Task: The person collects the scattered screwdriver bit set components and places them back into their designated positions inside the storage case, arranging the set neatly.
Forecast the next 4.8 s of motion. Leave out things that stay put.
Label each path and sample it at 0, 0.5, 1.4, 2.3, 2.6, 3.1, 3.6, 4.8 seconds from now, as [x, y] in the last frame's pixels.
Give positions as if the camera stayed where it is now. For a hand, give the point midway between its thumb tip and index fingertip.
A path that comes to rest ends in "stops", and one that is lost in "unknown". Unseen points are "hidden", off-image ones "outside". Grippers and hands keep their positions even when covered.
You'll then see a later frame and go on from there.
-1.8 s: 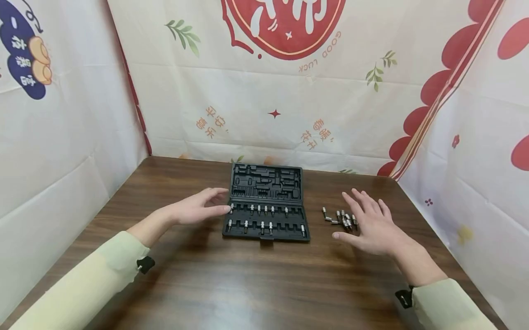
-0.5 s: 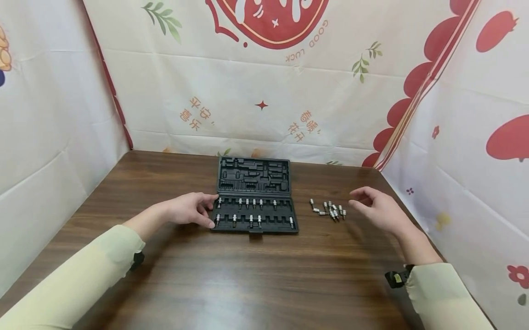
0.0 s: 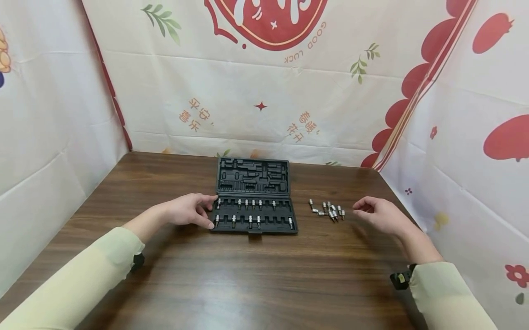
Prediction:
silver screwdriver bit socket: [343, 214] [343, 214] [347, 216] [353, 210] [355, 203] [346, 197] [334, 192] [300, 188]
right hand: [361, 212] [353, 214] [356, 218] [360, 211] [362, 203] [354, 197] [341, 193] [308, 189]

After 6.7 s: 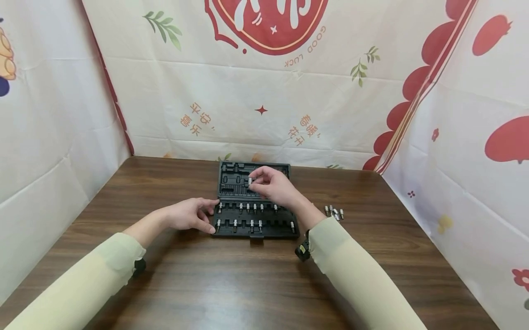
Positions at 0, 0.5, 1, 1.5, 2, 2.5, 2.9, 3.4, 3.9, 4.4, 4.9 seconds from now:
silver screwdriver bit socket: [250, 182] [239, 184] [232, 192] [229, 202] [225, 206] stops
right hand: [258, 182] [247, 185] [240, 193] [237, 203] [234, 206] [235, 205] [235, 206] [235, 205] [235, 207] [235, 207] [239, 203]

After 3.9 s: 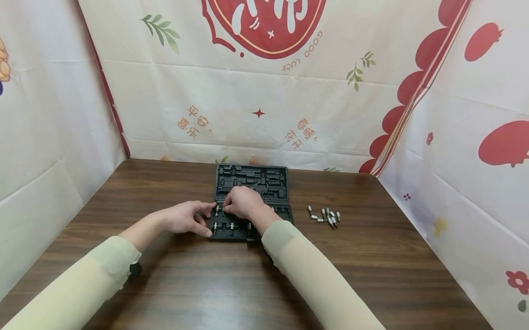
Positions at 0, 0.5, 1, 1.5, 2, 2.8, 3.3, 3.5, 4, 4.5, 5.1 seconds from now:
right hand: [233, 210] [232, 209] [236, 206] [247, 202] [271, 205] [323, 199] [344, 203] [348, 209] [346, 215] [349, 217] [351, 210]

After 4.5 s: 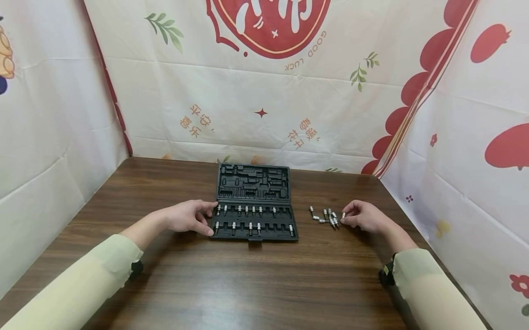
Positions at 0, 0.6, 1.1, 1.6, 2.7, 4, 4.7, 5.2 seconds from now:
silver screwdriver bit socket: [344, 216] [345, 211] [346, 203] [341, 198] [308, 191] [261, 187] [244, 187] [234, 199]
right hand: [351, 218] [353, 211] [353, 204] [347, 199] [314, 193] [268, 190] [252, 189] [243, 201]

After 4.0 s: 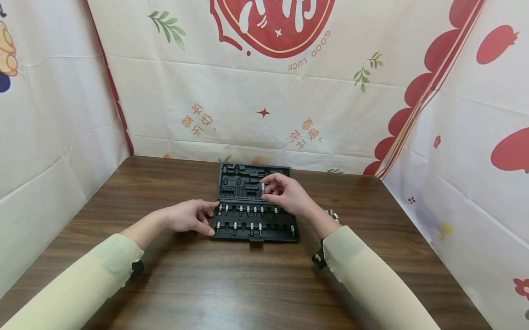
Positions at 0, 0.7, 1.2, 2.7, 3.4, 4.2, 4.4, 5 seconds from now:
silver screwdriver bit socket: [263, 188] [246, 188] [236, 199] [234, 209] stops
right hand: [270, 190] [254, 190] [244, 201] [242, 208] [242, 209] [244, 208] [244, 209] [250, 205]

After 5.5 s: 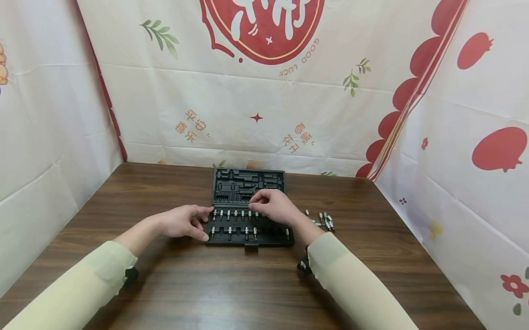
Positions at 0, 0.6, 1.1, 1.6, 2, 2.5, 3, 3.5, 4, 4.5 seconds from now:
silver screwdriver bit socket: [329, 218] [329, 218] [329, 218] [329, 218] [329, 218] [329, 217] [331, 218] [335, 221] [340, 217] [339, 205]
right hand: [258, 206] [287, 203] [321, 202] [337, 204] [340, 211] [339, 217] [341, 217] [346, 220] [350, 218] [347, 204]

